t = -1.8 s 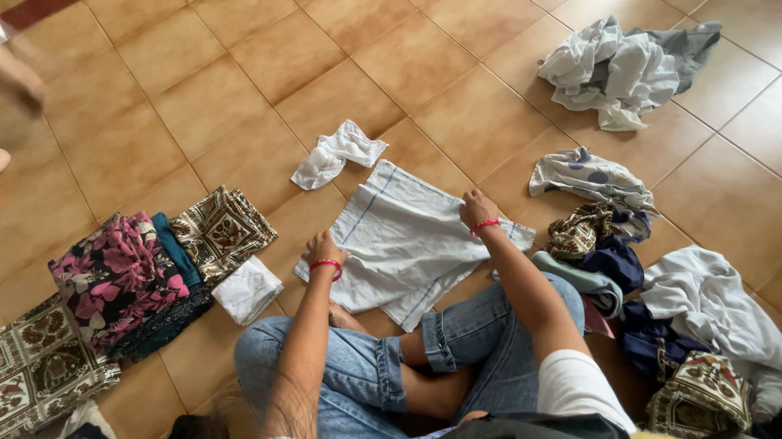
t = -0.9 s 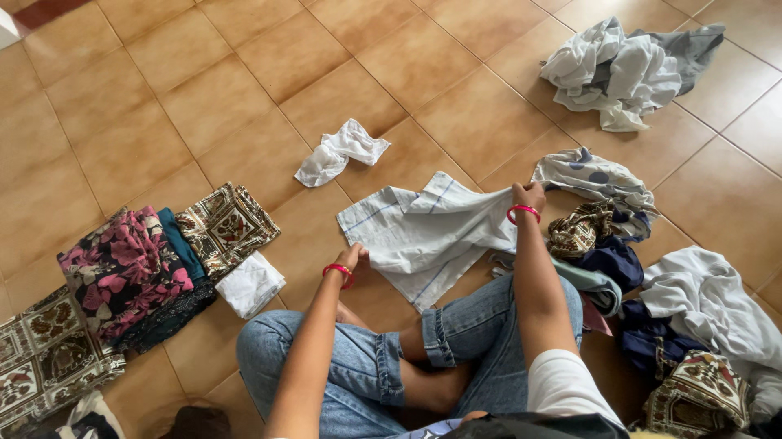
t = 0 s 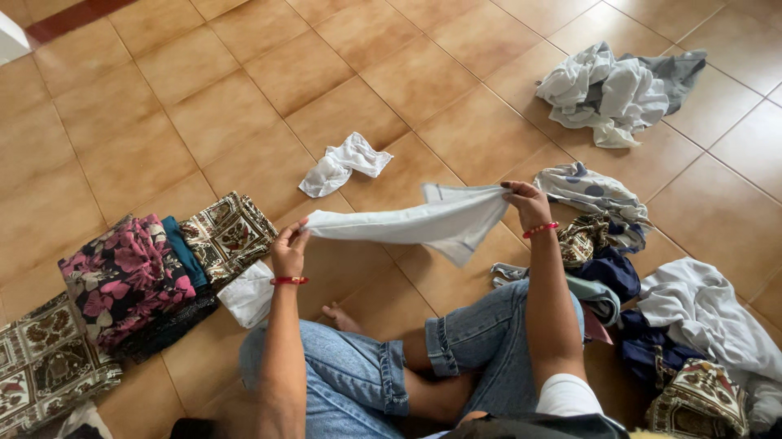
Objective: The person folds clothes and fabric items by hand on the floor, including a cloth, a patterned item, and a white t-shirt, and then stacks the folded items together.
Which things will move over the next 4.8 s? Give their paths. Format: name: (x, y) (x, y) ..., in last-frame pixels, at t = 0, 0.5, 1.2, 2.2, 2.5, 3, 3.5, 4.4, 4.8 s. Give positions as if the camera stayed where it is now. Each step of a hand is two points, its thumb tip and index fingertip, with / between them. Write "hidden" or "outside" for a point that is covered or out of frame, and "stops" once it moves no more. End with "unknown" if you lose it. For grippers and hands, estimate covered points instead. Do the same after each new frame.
white cloth with blue stripe: (422, 223) (406, 230) (428, 240) (411, 246) (419, 242) (405, 226) (406, 230) (415, 223) (417, 213)
left hand: (309, 231)/(304, 219) (310, 234)/(303, 218) (312, 233)/(315, 230) (332, 241)/(326, 251) (332, 242)/(334, 250) (308, 223)/(311, 228) (293, 222)/(290, 218) (315, 231)/(311, 222) (312, 248)/(311, 248)
right hand: (505, 194)/(504, 183) (507, 196)/(501, 186) (498, 201)/(495, 199) (491, 214)/(493, 220) (513, 189)/(506, 190) (505, 195)/(505, 187) (490, 203)/(488, 191) (504, 192)/(506, 189) (521, 194)/(522, 193)

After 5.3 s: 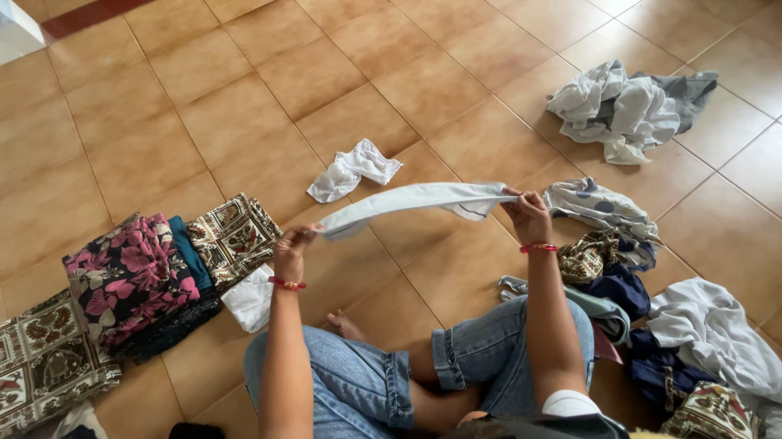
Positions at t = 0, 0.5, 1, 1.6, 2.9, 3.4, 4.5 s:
white cloth with blue stripe: (415, 198) (403, 261) (400, 219) (377, 240) (408, 269) (405, 265) (421, 254)
left hand: (311, 233)/(311, 229) (332, 277)/(332, 274) (327, 255)/(326, 252) (339, 281)/(338, 277) (382, 289)/(375, 258) (381, 289)/(373, 251) (380, 274)/(364, 242)
right hand: (523, 199)/(524, 199) (493, 254)/(494, 256) (499, 217)/(497, 214) (418, 290)/(412, 284) (439, 282)/(438, 252) (411, 287)/(405, 270) (497, 223)/(505, 223)

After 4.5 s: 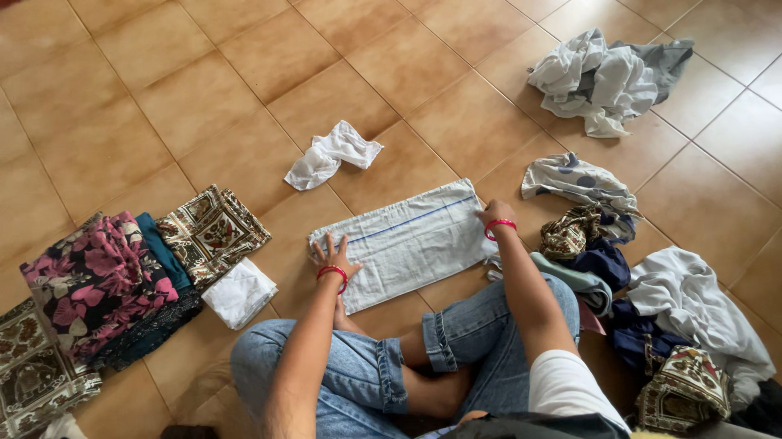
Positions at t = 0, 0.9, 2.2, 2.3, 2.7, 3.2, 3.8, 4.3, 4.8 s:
white cloth with blue stripe: (403, 244) (402, 244) (406, 235) (408, 237) (414, 234) (408, 250) (391, 258) (393, 255) (392, 251)
left hand: (362, 267)/(345, 235) (393, 295)/(398, 280) (327, 250)/(332, 242) (327, 250)/(331, 237) (367, 255)/(362, 233) (371, 230)/(389, 240) (371, 246)/(363, 235) (372, 248)/(365, 235) (363, 233)/(352, 219)
right hand: (478, 209)/(485, 208) (454, 274)/(442, 259) (485, 223)/(483, 216) (486, 219)/(491, 209) (486, 224)/(495, 220) (425, 241)/(426, 228) (419, 262)/(408, 243) (407, 260)/(408, 254) (412, 289)/(412, 261)

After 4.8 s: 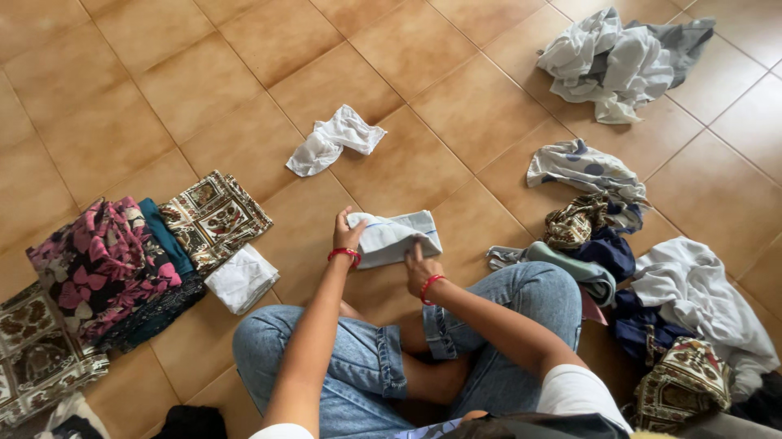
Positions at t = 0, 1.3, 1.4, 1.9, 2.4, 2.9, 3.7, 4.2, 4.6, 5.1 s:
white cloth with blue stripe: (393, 238) (414, 238) (414, 239) (412, 238) (407, 238) (395, 238) (381, 249) (384, 247) (333, 226) (242, 272)
left hand: (365, 219)/(353, 204) (378, 238)/(385, 219) (376, 238)/(385, 218) (369, 236)/(373, 218) (404, 221)/(411, 224) (380, 218)/(392, 219) (368, 249)/(346, 235) (375, 245)/(361, 241) (322, 219)/(301, 209) (214, 272)/(199, 262)
right hand: (412, 276)/(413, 248) (411, 276)/(414, 257) (408, 274)/(423, 261) (440, 252)/(440, 235) (428, 234)/(428, 217) (402, 249)/(404, 231) (396, 266)/(392, 242) (394, 250)/(407, 223) (397, 252)/(412, 227) (397, 258)/(409, 231)

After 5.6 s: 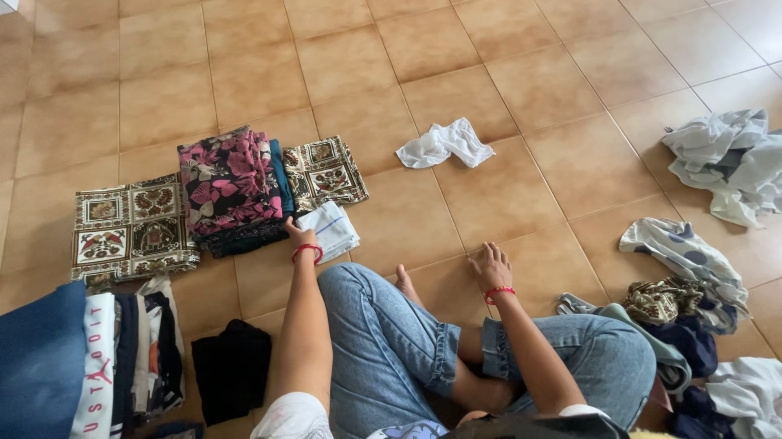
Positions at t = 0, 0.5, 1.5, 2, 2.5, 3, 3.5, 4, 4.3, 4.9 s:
white cloth with blue stripe: (326, 228) (334, 229) (401, 257) stops
brown patterned fabric with ties: (662, 300) (662, 300) (662, 300) (662, 300) (648, 281) (659, 240) (476, 251) (457, 249) (469, 264) (459, 257)
left hand: (308, 225)/(287, 209) (343, 243)/(341, 218) (455, 257)/(454, 239) (453, 259)/(449, 242) (450, 258)/(447, 243) (458, 256)/(453, 243) (461, 234)/(467, 241) (418, 202)/(431, 198) (480, 243)/(475, 215) (405, 214)/(414, 205)
right hand: (468, 258)/(485, 239) (468, 258)/(485, 239) (553, 265)/(567, 270) (633, 323)/(654, 323) (615, 287)/(652, 279) (611, 261)/(623, 252) (498, 268)/(495, 258) (508, 262)/(505, 254) (495, 239)/(495, 234) (508, 270)/(502, 260)

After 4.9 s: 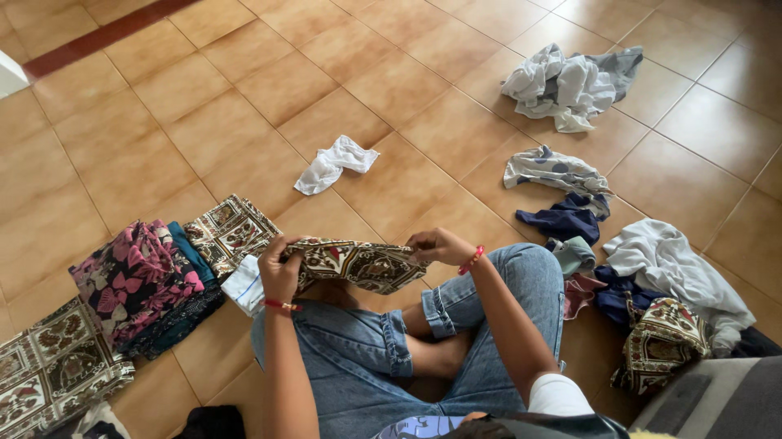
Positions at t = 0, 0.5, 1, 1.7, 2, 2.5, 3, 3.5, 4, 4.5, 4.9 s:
brown patterned fabric with ties: (352, 265) (334, 273) (328, 275) (329, 271) (340, 282) (341, 280) (338, 288) (359, 264) (371, 198) (396, 191) (390, 221)
left hand: (301, 249)/(304, 238) (280, 255)/(270, 261) (275, 273)/(259, 276) (301, 260)/(295, 253) (337, 264)/(326, 264) (323, 251)/(320, 254) (351, 241)/(347, 236) (306, 236)/(298, 235) (323, 160)/(306, 161) (346, 254)/(347, 247) (349, 258)/(343, 259)
right hand: (413, 259)/(406, 253) (410, 260)/(401, 252) (416, 247)/(417, 243) (391, 263)/(379, 225) (349, 269)/(329, 236) (358, 276)/(345, 274) (343, 267)/(341, 264) (418, 241)/(425, 243) (448, 134)/(451, 137) (476, 224)/(469, 217) (440, 251)/(440, 245)

